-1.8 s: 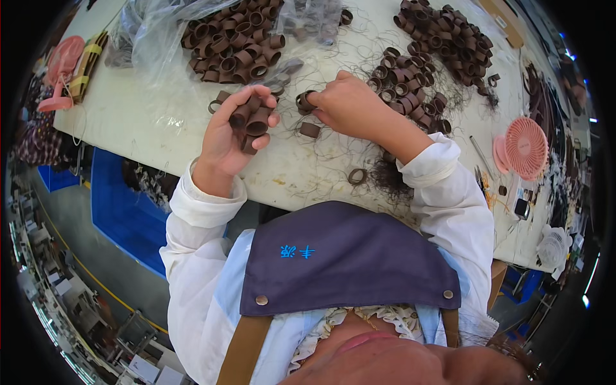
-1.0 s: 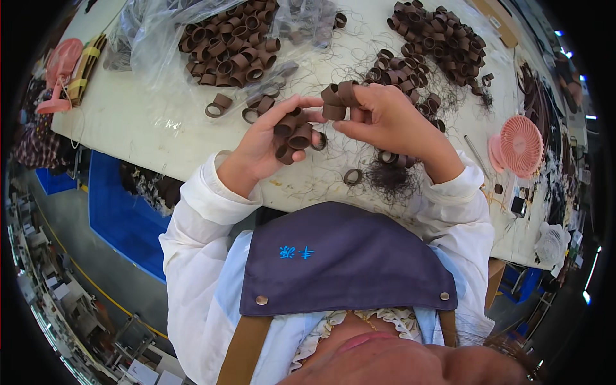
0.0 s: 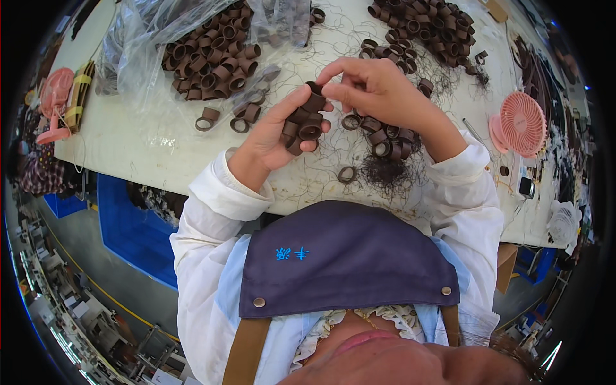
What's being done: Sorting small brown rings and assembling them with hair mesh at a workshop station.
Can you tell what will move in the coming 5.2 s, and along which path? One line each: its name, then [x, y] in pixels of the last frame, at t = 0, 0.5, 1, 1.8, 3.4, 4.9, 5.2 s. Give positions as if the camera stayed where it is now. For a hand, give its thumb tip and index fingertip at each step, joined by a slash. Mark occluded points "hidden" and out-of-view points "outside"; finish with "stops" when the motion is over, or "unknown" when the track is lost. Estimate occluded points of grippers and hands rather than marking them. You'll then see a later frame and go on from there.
bunch of brown rings: [302, 125] [287, 116] [282, 118] [285, 129] hidden hidden hidden
small stack of brown rings: [313, 96] [290, 90] [286, 95] [292, 107] hidden hidden hidden
brown ring: [347, 174] [347, 174] [347, 174] [347, 174] [332, 145] [299, 130] [261, 130]
brown ring: [310, 143] [310, 143] [310, 143] [310, 143] [310, 143] [292, 145] [252, 138]
left hand: [300, 86]/[322, 93] [268, 81]/[304, 77] [264, 82]/[302, 79] [273, 91]/[311, 97] [237, 96]/[240, 80] [286, 102]/[309, 105] [261, 98]/[269, 91]
right hand: [328, 92]/[325, 93] [321, 125]/[315, 117] [362, 79]/[358, 74] [354, 76]/[351, 77] [345, 160]/[346, 152] [320, 134]/[319, 123] [311, 84]/[303, 73]

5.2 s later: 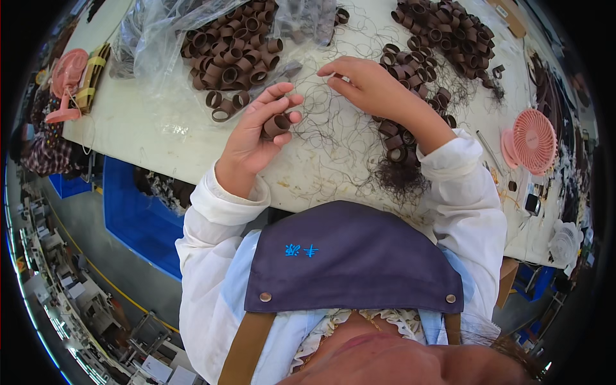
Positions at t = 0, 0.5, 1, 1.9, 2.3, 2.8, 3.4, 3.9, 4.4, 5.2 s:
bunch of brown rings: hidden [266, 98] [272, 96] [308, 107] [328, 107] [329, 119] [346, 164] [268, 111] [199, 45] hidden
pair of brown rings: hidden hidden hidden [357, 78] [343, 86] hidden hidden hidden hidden hidden
brown ring: hidden hidden hidden hidden [292, 99] [292, 99] [292, 99] [313, 88] [331, 79] [342, 74]
left hand: [281, 93]/[289, 86] [262, 122]/[248, 101] [275, 112]/[260, 84] [300, 81]/[327, 84] [311, 74]/[338, 85] [316, 81]/[349, 94] [354, 128]/[379, 161] [254, 76]/[291, 88] [206, 50]/[209, 37] [331, 87]/[335, 82]
right hand: [332, 82]/[324, 71] [290, 101]/[273, 69] [290, 107]/[274, 81] [356, 68]/[345, 57] [334, 112]/[326, 83] [363, 80]/[345, 61] [359, 117]/[331, 105] [333, 96]/[324, 92] [343, 83]/[342, 79] [358, 74]/[352, 79]

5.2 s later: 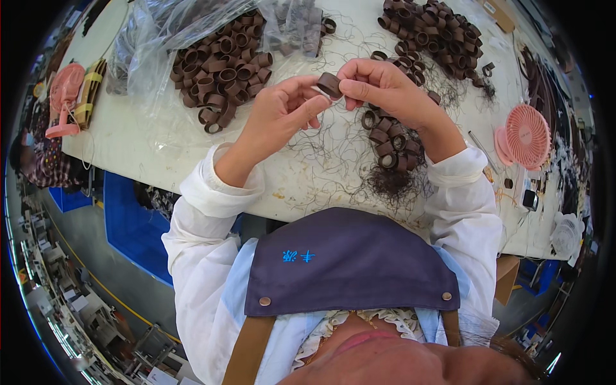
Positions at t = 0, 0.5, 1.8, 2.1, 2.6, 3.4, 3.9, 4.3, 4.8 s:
clear plastic bag: [159, 48] [159, 48] [177, 23] [187, 11] [183, 14] [193, 10] [204, 17] stops
bunch of brown rings: hidden hidden [289, 26] [292, 32] [305, 45] [332, 53] [337, 61] [347, 63] [337, 73]
left hand: [320, 99]/[324, 93] [323, 104]/[327, 83] [258, 42]/[262, 19] [258, 43]/[265, 21] [271, 48]/[281, 29] [308, 50]/[308, 41] [341, 70]/[337, 37] [338, 69]/[342, 52] [343, 45]/[353, 54]
right hand: [345, 85]/[339, 89] [346, 82]/[347, 81] [293, 7]/outside [270, 10]/[271, 4] [304, 47]/[303, 37] [326, 27]/[314, 24] [350, 74]/[336, 45] [357, 68]/[350, 52] [409, 43]/[402, 36]

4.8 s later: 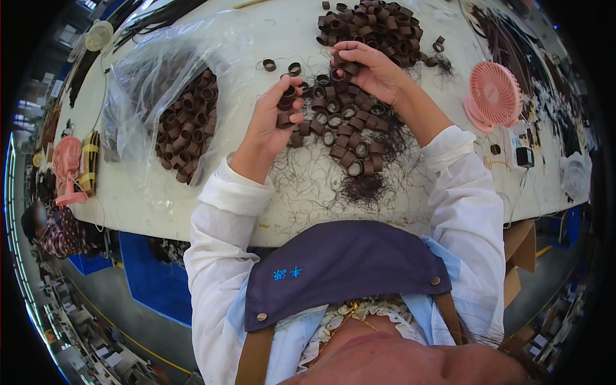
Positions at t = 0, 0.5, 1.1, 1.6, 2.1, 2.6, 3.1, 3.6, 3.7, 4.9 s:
bunch of brown rings: [287, 104] [308, 124] [316, 125] [314, 130] [319, 132] [319, 149] [317, 151] [330, 139] [328, 139] [246, 152]
left hand: [284, 77]/[296, 82] [283, 93]/[311, 89] [286, 100]/[318, 96] [284, 100]/[319, 100] [287, 100]/[330, 101] [297, 102]/[339, 116] [292, 103]/[336, 115] [299, 104]/[342, 111] [302, 104]/[342, 110] [231, 130]/[250, 117]
right hand: [343, 52]/[336, 48] [308, 134]/[295, 112] [336, 105]/[318, 95] [336, 121]/[323, 114] [336, 104]/[332, 100] [324, 133]/[323, 124] [314, 128]/[319, 122] [445, 66]/[446, 65] [457, 70]/[458, 66] [318, 89]/[309, 84]

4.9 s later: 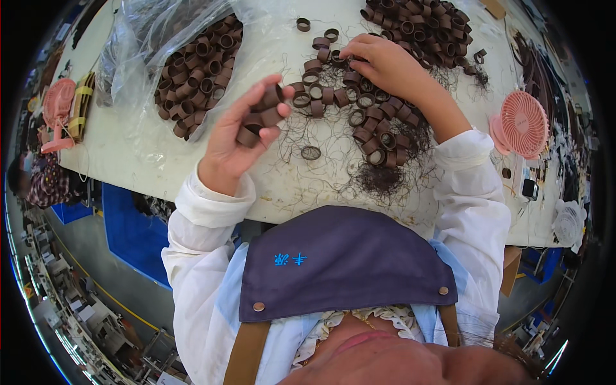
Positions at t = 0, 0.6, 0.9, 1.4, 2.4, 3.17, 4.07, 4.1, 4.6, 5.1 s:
brown ring: [331, 35] [331, 35] [331, 35] [331, 35] [314, 41] hidden hidden hidden hidden hidden
bunch of brown rings: hidden hidden [318, 57] [320, 69] hidden [285, 31] [306, 106] [303, 108] [265, 116] [294, 155]
small stack of brown rings: hidden hidden hidden hidden hidden hidden hidden hidden [320, 102] [307, 100]
left hand: [250, 86]/[273, 75] [270, 72]/[276, 57] [307, 71]/[312, 56] [300, 61]/[321, 60] [303, 33]/[304, 17] [301, 36]/[292, 31] [289, 72]/[320, 85] [287, 72]/[318, 85] [273, 104]/[276, 101] [306, 160]/[313, 140]
right hand: [352, 62]/[344, 55] [337, 52]/[331, 45] [332, 56]/[322, 46] [331, 81]/[317, 60] [319, 47]/[319, 39] [341, 105]/[350, 91] [322, 103]/[322, 90] [323, 95]/[323, 86] [328, 111]/[338, 100] [308, 113]/[315, 100]

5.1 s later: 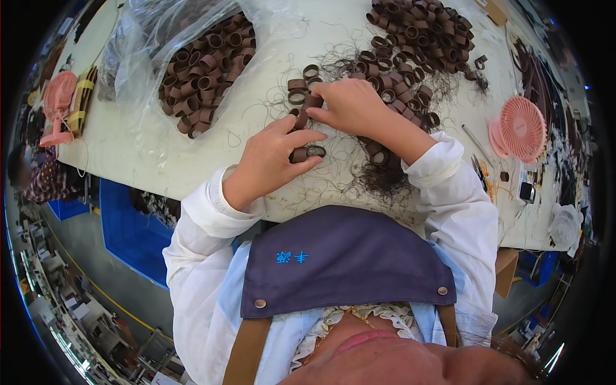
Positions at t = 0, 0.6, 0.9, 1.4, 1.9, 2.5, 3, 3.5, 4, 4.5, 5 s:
brown ring: [316, 151] [312, 147] [293, 102] hidden hidden hidden hidden hidden hidden hidden hidden
bunch of brown rings: [298, 154] [301, 140] [278, 103] [294, 94] [249, 83] [204, 49] hidden hidden hidden hidden hidden
small stack of brown rings: [312, 100] [313, 80] [312, 63] [320, 58] [289, 32] [242, 32] hidden hidden hidden hidden hidden
brown ring: hidden hidden hidden hidden [295, 82] [295, 82] [295, 82] [329, 97] [362, 114] stops
left hand: [310, 159]/[318, 139] [309, 156]/[314, 142] [293, 113]/[295, 97] [297, 111]/[294, 93] [262, 92]/[253, 72] [207, 46]/[213, 28] [216, 45]/[219, 26] [300, 84]/[307, 70] [341, 111]/[370, 102] [360, 126]/[386, 114] [369, 114]/[380, 96]
right hand: [313, 112]/[320, 101] [319, 94]/[326, 88] [317, 74]/[324, 68] [322, 74]/[334, 71] [283, 51]/[283, 46] [253, 40]/[253, 40] [301, 39]/[298, 36] [392, 149]/[385, 137] [417, 123]/[408, 105] [406, 125]/[398, 107] [426, 125]/[415, 112]

